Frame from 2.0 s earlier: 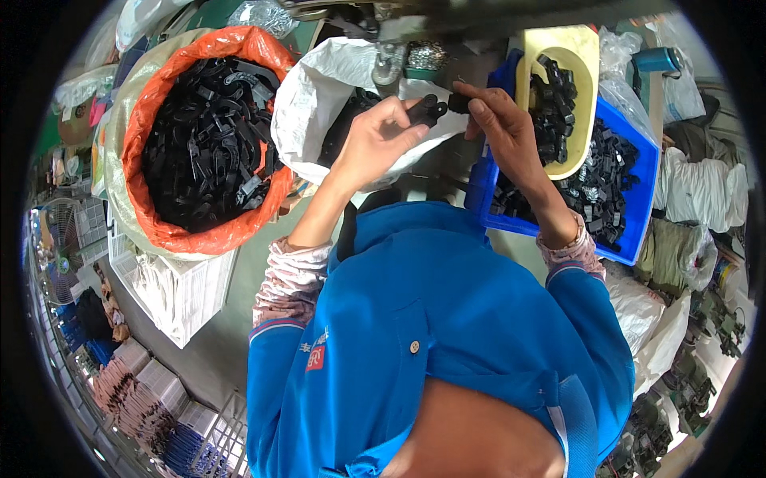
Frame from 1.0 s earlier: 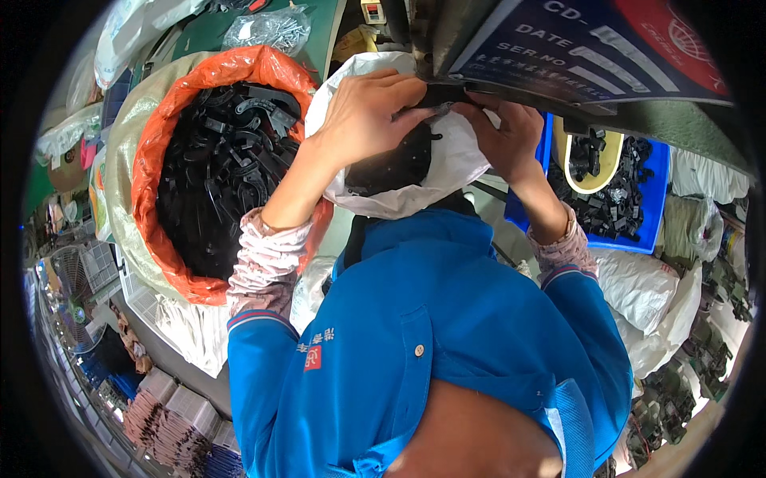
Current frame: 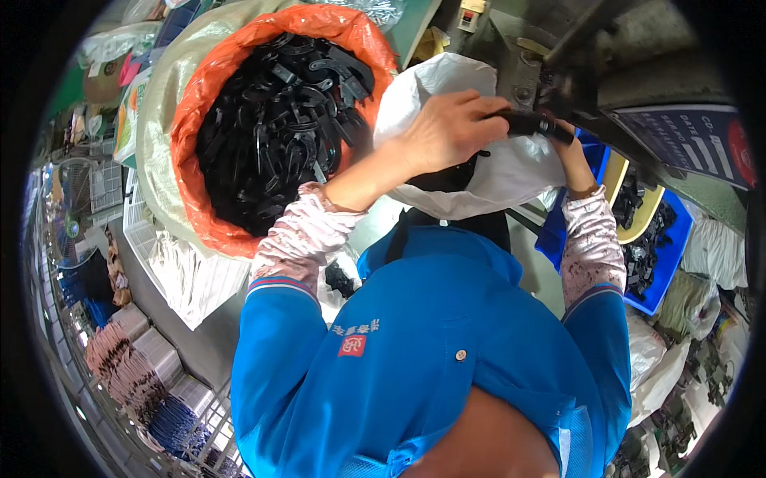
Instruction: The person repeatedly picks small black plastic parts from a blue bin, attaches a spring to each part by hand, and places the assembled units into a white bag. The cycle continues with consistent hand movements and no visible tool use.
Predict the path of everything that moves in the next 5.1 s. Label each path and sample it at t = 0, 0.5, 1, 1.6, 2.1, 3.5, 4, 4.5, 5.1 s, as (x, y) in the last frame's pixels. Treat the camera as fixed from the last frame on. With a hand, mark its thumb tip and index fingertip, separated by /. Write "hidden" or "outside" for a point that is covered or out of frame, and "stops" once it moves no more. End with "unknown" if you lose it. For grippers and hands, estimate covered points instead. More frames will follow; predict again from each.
curved black plastic lever: hidden hidden (363, 115) hidden hidden (604, 241) (599, 218) (586, 193) (575, 245)
small black plastic slider: hidden hidden hidden hidden hidden (617, 243) (612, 223) (617, 207) (617, 211)
small metal spring: hidden hidden hidden hidden hidden hidden (607, 213) (611, 198) (603, 219)
left hand: (495, 140)/(497, 128) (350, 90)/(359, 80) (373, 111)/(356, 92) (589, 256)/(592, 256) (590, 230)/(598, 232) (619, 252)/(626, 235) (611, 227)/(612, 223) (606, 197)/(594, 192) (593, 238)/(595, 218)
right hand: (540, 110)/(539, 93) (553, 105)/(554, 91) (524, 103)/(521, 112) (629, 260)/(630, 256) (621, 242)/(623, 243) (633, 244)/(635, 222) (621, 234)/(614, 219) (628, 217)/(621, 204) (632, 212)/(623, 200)

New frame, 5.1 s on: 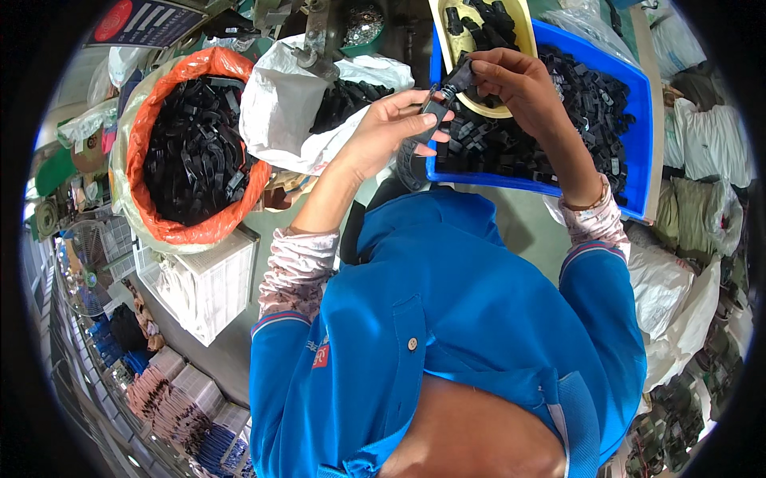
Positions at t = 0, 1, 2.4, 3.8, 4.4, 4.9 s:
curved black plastic lever: (419, 135) (411, 139) (397, 92) (309, 86) (294, 69) (301, 55)
small black plastic slider: (462, 76) (436, 88) hidden hidden hidden hidden
small metal spring: (448, 93) (427, 102) hidden hidden hidden hidden
black plastic hinge connector: hidden hidden hidden (346, 67) (321, 57) (342, 45)
left hand: (432, 116)/(442, 98) (420, 117)/(431, 102) (395, 109)/(380, 109) (311, 102)/(298, 105) (287, 86)/(283, 76) (299, 66)/(302, 45)
right hand: (479, 66)/(467, 62) (443, 76)/(441, 78) (466, 41)/(465, 30) (351, 75)/(346, 56) (319, 67)/(316, 52) (337, 52)/(339, 39)

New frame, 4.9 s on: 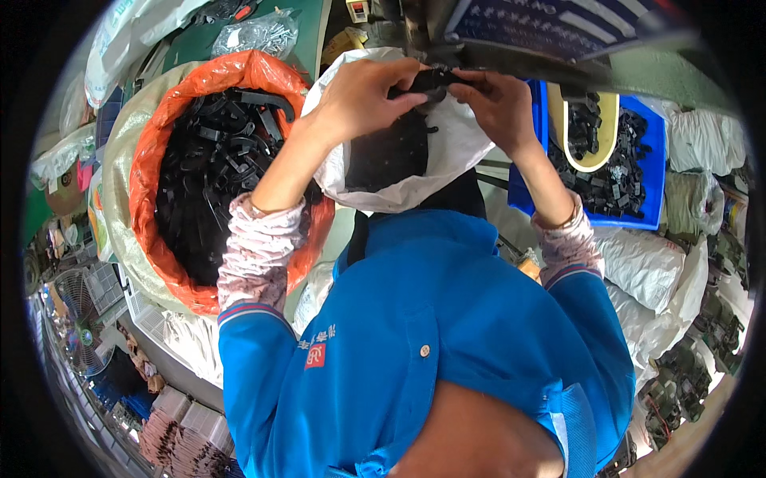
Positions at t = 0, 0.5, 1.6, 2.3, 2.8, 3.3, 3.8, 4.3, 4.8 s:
curved black plastic lever: hidden hidden hidden hidden (197, 185) (559, 179) (560, 174) (558, 183) (566, 186)
small black plastic slider: hidden hidden hidden hidden hidden hidden hidden (565, 191) (583, 187)
left hand: (415, 96)/(421, 70) (405, 100)/(397, 84) (315, 173)/(302, 157) (304, 183)/(309, 171) (205, 164)/(188, 173) (575, 187)/(573, 176) (572, 189)/(568, 182) (575, 182)/(572, 163) (582, 196)/(581, 181)
right hand: (455, 87)/(454, 70) (463, 63)/(454, 44) (471, 56)/(464, 55) (423, 79)/(420, 75) (590, 179)/(590, 172) (586, 172)/(592, 170) (561, 169)/(565, 161) (575, 195)/(570, 188) (589, 147)/(592, 144)

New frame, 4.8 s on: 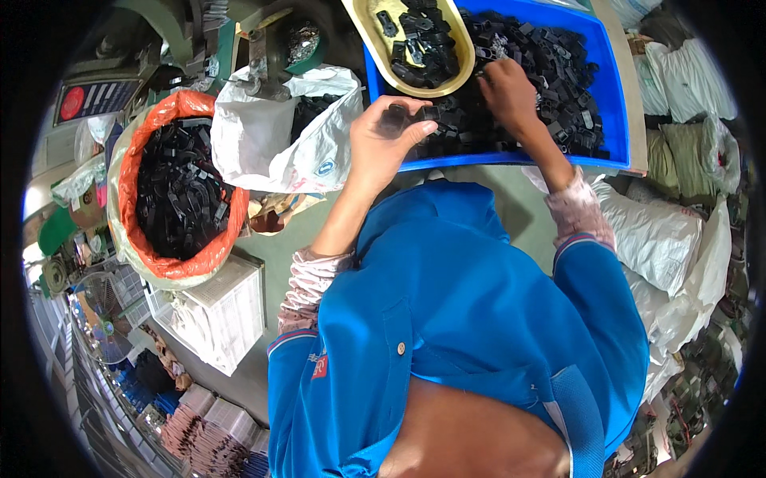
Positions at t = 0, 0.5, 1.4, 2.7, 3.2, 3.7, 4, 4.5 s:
curved black plastic lever: (395, 119) (400, 129) (372, 113) (380, 144) (388, 148) (385, 143) (378, 113) (357, 107)
small black plastic slider: (427, 115) (432, 122) (421, 102) (435, 64) (412, 83) (399, 94) hidden hidden
small metal spring: hidden (446, 122) hidden (422, 76) (405, 103) hidden hidden hidden
left hand: (432, 126)/(420, 108) (437, 133)/(428, 110) (398, 105)/(394, 102) (382, 111)/(397, 95) (394, 125)/(403, 101) (391, 117)/(397, 98) (393, 118)/(383, 96) (369, 121)/(353, 124)
right hand: (483, 78)/(487, 73) (452, 119)/(446, 112) (438, 105)/(428, 95) (453, 57)/(439, 58) (420, 73)/(415, 73) (403, 90)/(402, 88) (396, 112)/(398, 109) (402, 59)/(401, 45)

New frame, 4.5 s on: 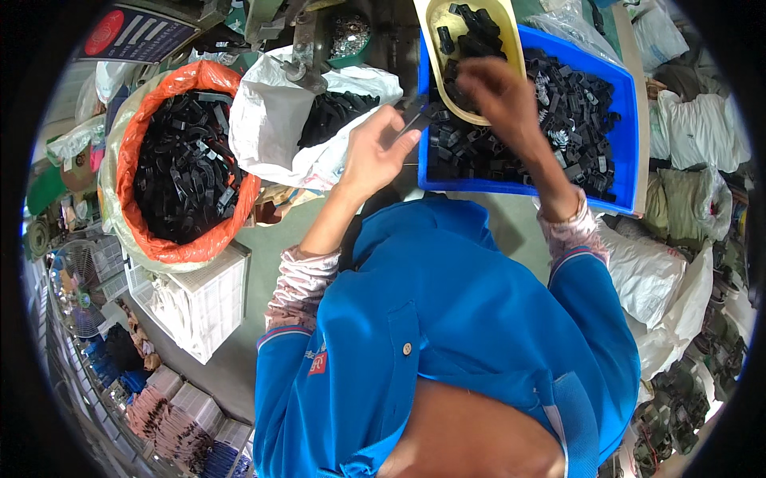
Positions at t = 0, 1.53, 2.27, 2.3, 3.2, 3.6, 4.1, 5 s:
curved black plastic lever: (407, 118) (275, 70) (281, 70) (280, 71) hidden hidden hidden hidden
curved black plastic lever: hidden hidden hidden hidden hidden hidden (268, 132) (446, 150)
left hand: (416, 135)/(399, 134) (277, 82)/(274, 63) (278, 86)/(275, 74) (277, 87)/(274, 75) (213, 151)/(207, 140) (152, 168)/(143, 161) (226, 152)/(229, 141) (460, 168)/(454, 154)
right hand: (461, 82)/(462, 67) (312, 63)/(305, 54) (376, 46)/(370, 34) (375, 47)/(369, 34) (370, 32)/(369, 32) (312, 46)/(313, 46) (314, 74)/(313, 56) (508, 128)/(508, 129)

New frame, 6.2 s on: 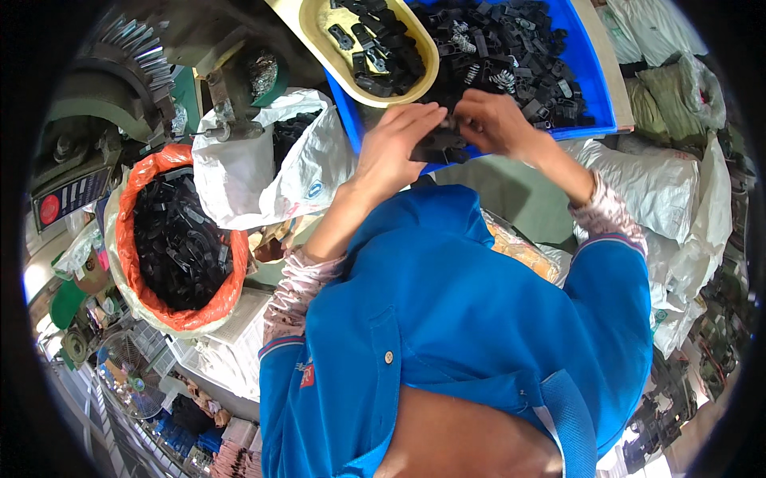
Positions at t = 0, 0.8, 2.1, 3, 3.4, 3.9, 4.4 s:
curved black plastic lever: (429, 148) (413, 108) (302, 152) (312, 185) (321, 183) (322, 166) (302, 155)
small black plastic slider: (451, 122) (440, 106) (343, 120) (314, 106) (321, 123) (320, 134) hidden
small metal spring: hidden (504, 84) (327, 127) (309, 128) (320, 145) hidden hidden
left hand: (431, 148)/(439, 116) (446, 118)/(440, 96) (319, 142)/(310, 135) (314, 176)/(309, 144) (328, 178)/(325, 145) (328, 165)/(325, 142) (311, 163)/(300, 171)
right hand: (462, 129)/(465, 121) (513, 87)/(504, 73) (355, 117)/(344, 111) (322, 87)/(316, 88) (322, 112)/(321, 102) (322, 138)/(325, 137) (331, 29)/(335, 19)

